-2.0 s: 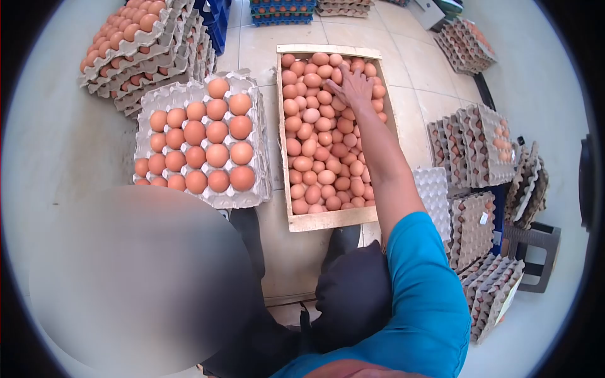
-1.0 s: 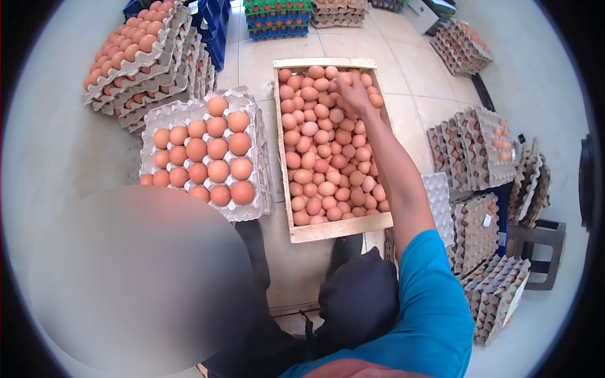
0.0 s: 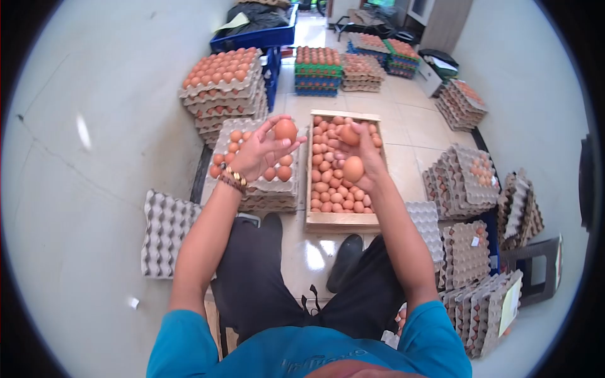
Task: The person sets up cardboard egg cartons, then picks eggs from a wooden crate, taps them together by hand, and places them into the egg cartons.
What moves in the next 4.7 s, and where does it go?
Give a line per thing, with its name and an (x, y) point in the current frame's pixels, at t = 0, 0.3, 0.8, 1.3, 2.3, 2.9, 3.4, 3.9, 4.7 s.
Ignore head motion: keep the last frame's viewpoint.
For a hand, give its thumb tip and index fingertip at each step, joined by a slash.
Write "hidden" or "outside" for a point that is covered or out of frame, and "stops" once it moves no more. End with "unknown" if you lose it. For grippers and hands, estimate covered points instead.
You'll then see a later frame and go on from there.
brown egg: (285, 130) (224, 139) (218, 145) stops
brown egg: (350, 134) (347, 141) (303, 143) (294, 148) (313, 152) (322, 167) (324, 166) (375, 204) (427, 295)
brown egg: (354, 169) (352, 167) (326, 169) (342, 157) (374, 134) (399, 316) (397, 324) stops
left hand: (287, 141)/(290, 118) (230, 143)/(227, 130) (222, 149)/(216, 138) (284, 137)/(299, 137) (302, 132)/(322, 135) (326, 158)/(332, 156) (329, 157)/(333, 156) (378, 173)/(389, 196) (334, 151)/(350, 156)
right hand: (352, 123)/(335, 133) (352, 131)/(337, 131) (309, 140)/(300, 130) (294, 158)/(296, 140) (382, 126)/(367, 114) (405, 313)/(404, 313) (420, 319)/(424, 318) (425, 257)/(429, 249) (426, 291)/(431, 292)

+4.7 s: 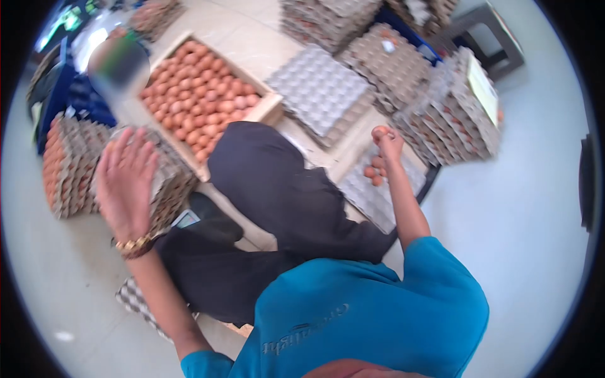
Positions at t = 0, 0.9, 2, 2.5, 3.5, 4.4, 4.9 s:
brown egg: hidden hidden hidden (169, 63) (87, 168) (90, 206) (95, 205)
brown egg: hidden hidden hidden hidden (127, 150) (112, 123) (117, 126)
brown egg: hidden hidden hidden hidden (147, 132) (147, 97) (146, 109)
left hand: (102, 156)/(129, 130) (111, 151)/(131, 132) (92, 171)/(111, 161) (105, 159)/(115, 148) (79, 168)/(86, 146) (94, 201)/(87, 202) (95, 168)/(91, 160)
right hand: (375, 131)/(382, 128) (345, 104)/(349, 94) (204, 68)/(187, 65) (175, 71)/(170, 61) (125, 130)/(113, 127) (133, 86)/(129, 93) (136, 94)/(123, 106)

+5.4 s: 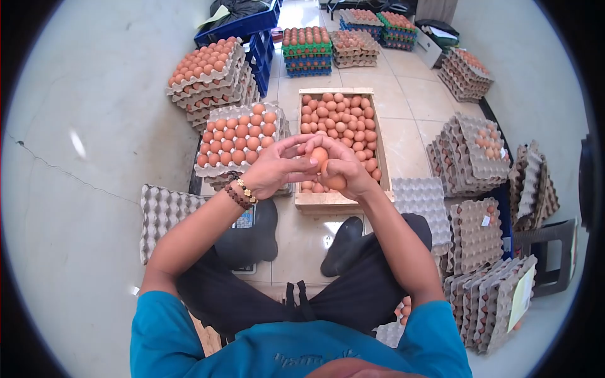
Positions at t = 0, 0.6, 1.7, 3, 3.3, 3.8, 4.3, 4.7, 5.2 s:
brown egg: (319, 157) (283, 133) (313, 122) (245, 109) stops
brown egg: (334, 180) (341, 144) hidden (318, 120) (428, 214) (415, 333) hidden hidden hidden
left hand: (313, 160)/(315, 136) (279, 129)/(295, 120) (262, 106)/(274, 108) (285, 95)/(321, 92) (324, 112)/(345, 123) (319, 130)/(327, 131) (295, 110)/(305, 110) (239, 102)/(247, 104) (238, 115)/(246, 117)
right hand: (327, 171)/(309, 150) (354, 132)/(338, 129) (303, 116)/(296, 111) (314, 126)/(326, 109) (429, 212)/(427, 212) (414, 331)/(419, 337) (441, 271)/(446, 269) (366, 153)/(367, 147) (318, 94)/(332, 88)

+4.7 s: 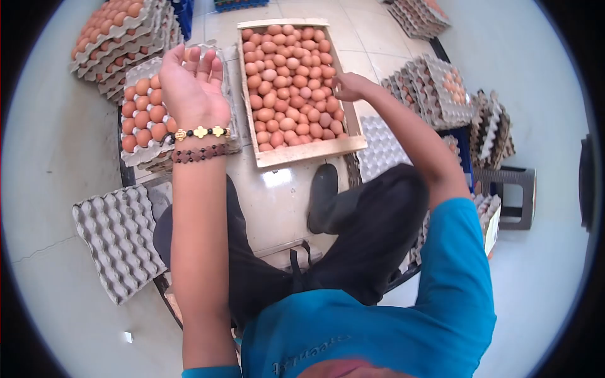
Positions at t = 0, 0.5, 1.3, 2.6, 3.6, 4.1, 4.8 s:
brown egg: hidden hidden hidden hidden (365, 18) (278, 39) (141, 71)
brown egg: hidden hidden hidden (347, 60) (376, 50) (319, 73) (291, 54)
left hand: (177, 47)/(188, 49) (179, 71)/(189, 70) (223, 73)/(229, 69) (222, 48)/(209, 27) (223, 36)/(225, 21) (294, 48)/(291, 18) (147, 74)/(141, 63)
right hand: (337, 96)/(334, 88) (265, 27)/(282, 18) (259, 31)/(271, 26) (344, 28)/(331, 23) (390, 7)/(357, 15) (337, 13)/(288, 40) (296, 34)/(284, 40)

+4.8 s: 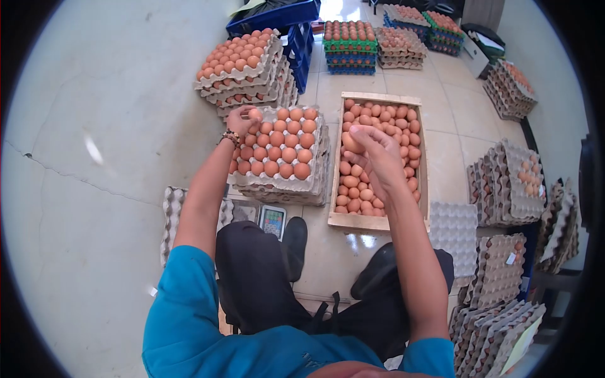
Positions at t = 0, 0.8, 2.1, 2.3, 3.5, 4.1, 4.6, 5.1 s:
brown egg: (254, 115) hidden (272, 115) stops
brown egg: (353, 142) (356, 127) (241, 113) (252, 112) (253, 110) (357, 273) (412, 359) (405, 349)
left hand: (258, 119)/(254, 109) (312, 124)/(322, 111) (244, 112)/(238, 110) (255, 115)/(250, 108) (254, 110)/(234, 100) (339, 253)/(339, 215) (322, 273)/(334, 250) (330, 267)/(339, 245)
right hand: (356, 127)/(351, 129) (359, 134)/(360, 107) (391, 147)/(386, 144) (392, 147)/(389, 144) (407, 134)/(402, 127) (353, 224)/(347, 206) (421, 360)/(421, 357) (404, 349)/(409, 351)

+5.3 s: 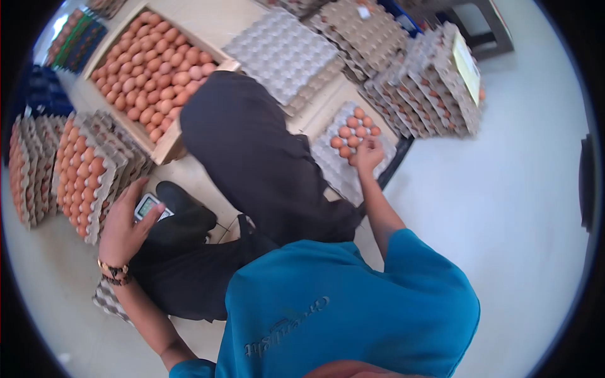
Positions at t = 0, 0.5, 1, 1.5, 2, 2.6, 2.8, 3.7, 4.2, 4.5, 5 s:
pale egg: hidden hidden hidden hidden hidden (158, 96) (247, 124) (369, 166) (371, 173) (362, 168) (362, 168)
brown egg: hidden hidden hidden hidden hidden (139, 122) (218, 147) (351, 179) (369, 184) (371, 180) (369, 177)
brown egg: hidden hidden hidden hidden hidden (129, 100) (208, 114) hidden hidden hidden hidden
left hand: (158, 206)/(145, 179) (108, 172)/(111, 151) (161, 164)/(161, 161) (155, 161)/(152, 156) (157, 160)/(154, 153) (111, 144)/(108, 118) (121, 144)/(121, 115) (133, 144)/(135, 119) (136, 151)/(136, 125) stops
right hand: (367, 138)/(367, 139) (184, 56)/(182, 49) (134, 65)/(125, 43) (134, 65)/(129, 53) (125, 46)/(127, 45) (153, 89)/(136, 85) (253, 129)/(219, 105) (364, 163)/(368, 161) (375, 166)/(367, 173) (378, 168)/(372, 173) (376, 175)/(376, 179)

